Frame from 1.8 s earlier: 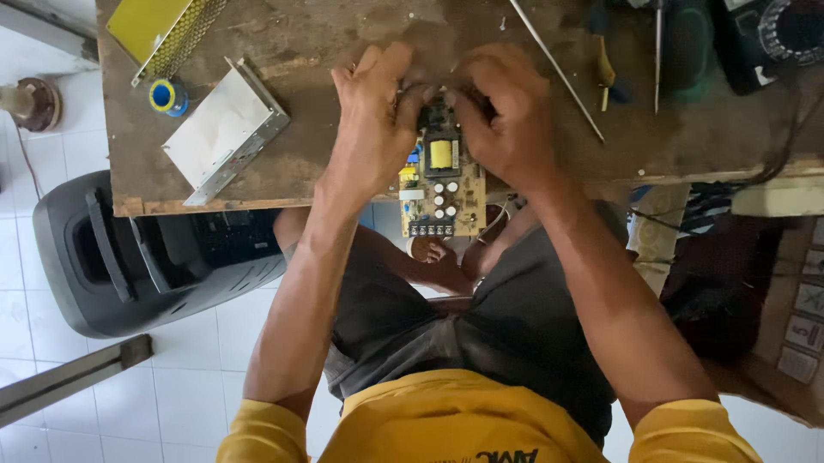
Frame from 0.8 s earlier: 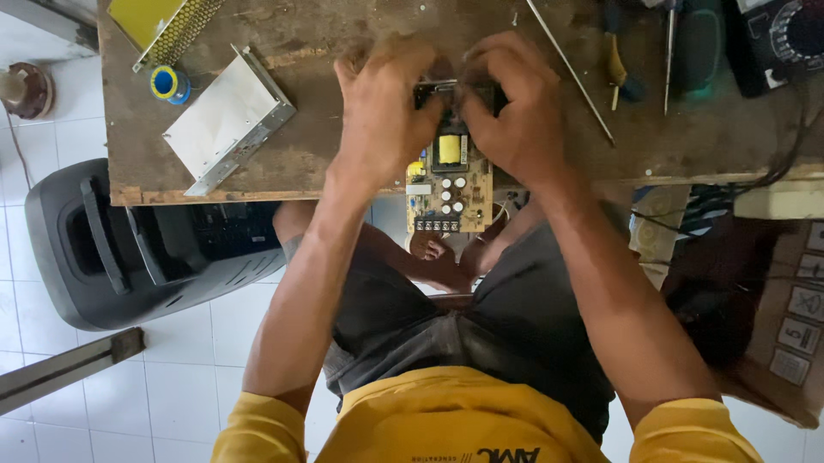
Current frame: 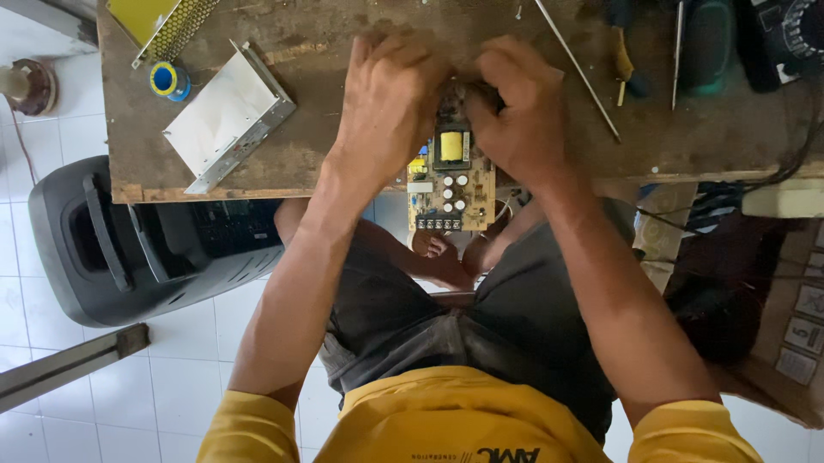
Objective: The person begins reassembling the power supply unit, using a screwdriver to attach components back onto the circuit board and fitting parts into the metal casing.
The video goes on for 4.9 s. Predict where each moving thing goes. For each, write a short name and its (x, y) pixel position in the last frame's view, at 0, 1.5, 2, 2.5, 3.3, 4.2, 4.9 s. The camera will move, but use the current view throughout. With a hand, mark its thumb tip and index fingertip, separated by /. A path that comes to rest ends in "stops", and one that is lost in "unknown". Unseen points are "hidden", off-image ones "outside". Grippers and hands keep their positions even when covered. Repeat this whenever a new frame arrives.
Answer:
small metal clip: hidden (445, 78) (447, 79) (448, 79) (453, 72) (452, 76) (460, 71)
left hand: (437, 77)/(447, 81) (428, 97)/(427, 74) (423, 108)/(424, 105) (429, 119)/(420, 100) (436, 112)/(431, 96) (434, 121)/(433, 91) (440, 134)/(421, 94)
right hand: (468, 89)/(472, 83) (464, 88)/(477, 89) (468, 85)/(473, 89) (464, 84)/(467, 81) (467, 81)/(472, 77) (465, 82)/(467, 80) (477, 75)/(479, 74)

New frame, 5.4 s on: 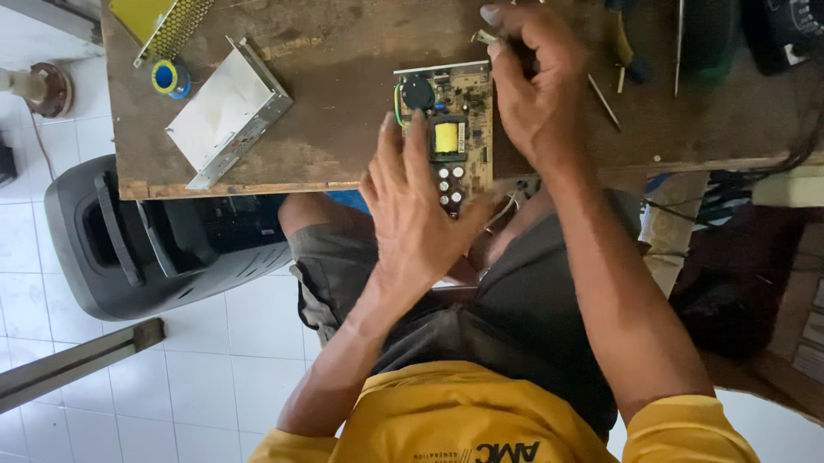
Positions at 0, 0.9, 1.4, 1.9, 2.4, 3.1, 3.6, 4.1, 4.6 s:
power supply circuit board: (445, 144) (406, 128) (373, 123) (358, 130) (358, 132) (353, 131) (359, 131) stops
small metal clip: (485, 37) (500, 38) (482, 69) (458, 96) (464, 100) (423, 113) (418, 120) hidden hidden
left hand: (491, 197)/(417, 119) (420, 221)/(397, 120) (347, 196)/(374, 115) (413, 138)/(409, 85) (403, 135)/(406, 82) (403, 136)/(414, 102) (409, 132)/(420, 111) (387, 118)/(399, 120) (397, 115)/(401, 133)
right hand: (498, 46)/(486, 25) (502, 51)/(505, 27) (487, 77)/(495, 56) (469, 96)/(467, 79) (482, 111)/(484, 90) (442, 129)/(445, 130) (442, 127)/(449, 131) (446, 131)/(454, 110) (451, 126)/(452, 117)

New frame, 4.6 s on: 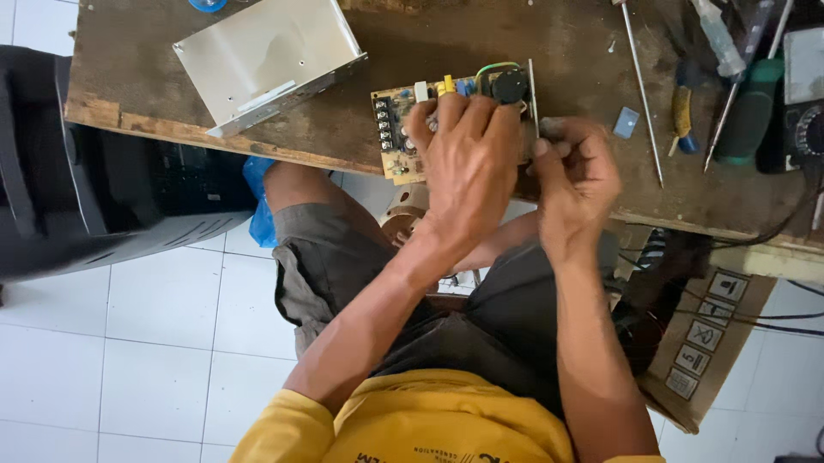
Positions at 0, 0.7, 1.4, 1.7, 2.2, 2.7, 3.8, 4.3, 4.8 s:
left hand: (503, 123)/(505, 141) (514, 134)/(512, 138) (523, 147)/(518, 142) (523, 143)/(522, 129) (518, 149)/(517, 129) (514, 144)/(515, 137) (512, 147)/(522, 134) (516, 132)/(517, 141) (523, 141)/(526, 139)
right hand: (544, 148)/(549, 139) (541, 147)/(548, 125) (539, 145)/(541, 127) (538, 145)/(541, 120) (539, 144)/(524, 110) (536, 150)/(541, 120) (540, 151)/(551, 116) stops

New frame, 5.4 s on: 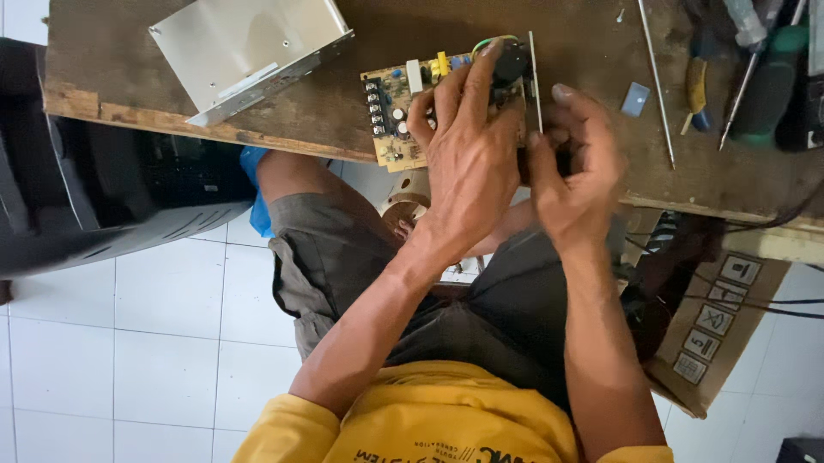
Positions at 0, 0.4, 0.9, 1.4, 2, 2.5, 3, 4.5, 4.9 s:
small metal clip: (521, 93) (522, 95) (523, 97) hidden hidden hidden hidden (587, 82) (576, 88)
left hand: (522, 133)/(522, 120) (522, 130)/(530, 118) (512, 130)/(511, 137) (513, 123)/(520, 130) (518, 130)/(525, 117) (513, 126)/(531, 109) (473, 118)/(494, 77) (519, 106)/(534, 85) (505, 103)/(518, 87)
right hand: (539, 140)/(558, 100) (536, 143)/(555, 101) (529, 128)/(524, 82) (535, 119)/(526, 93) (530, 119)/(532, 104) (535, 114)/(530, 96) (530, 117)/(526, 89) (586, 94)/(600, 97) (581, 101)/(594, 103)

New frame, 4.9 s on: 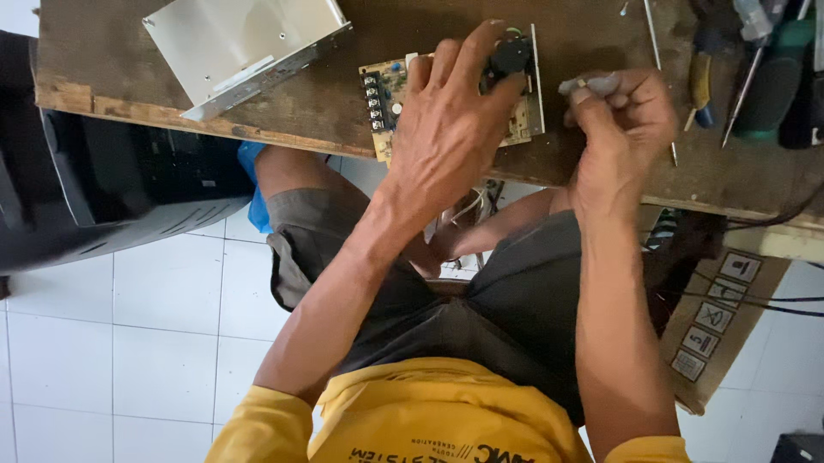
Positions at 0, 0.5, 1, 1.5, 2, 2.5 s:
small metal clip: (579, 85) (578, 89) (577, 89) (575, 104) (552, 120) hidden
left hand: (508, 100)/(521, 84) (490, 106)/(499, 101) (505, 109)/(507, 102) (507, 107)/(527, 74) (534, 132)/(552, 104) (485, 118)/(517, 99)
right hand: (585, 98)/(598, 101) (585, 98)/(586, 81) (584, 92)/(596, 83) (587, 117)/(604, 108) (561, 140)/(573, 121) (534, 151)/(539, 142)

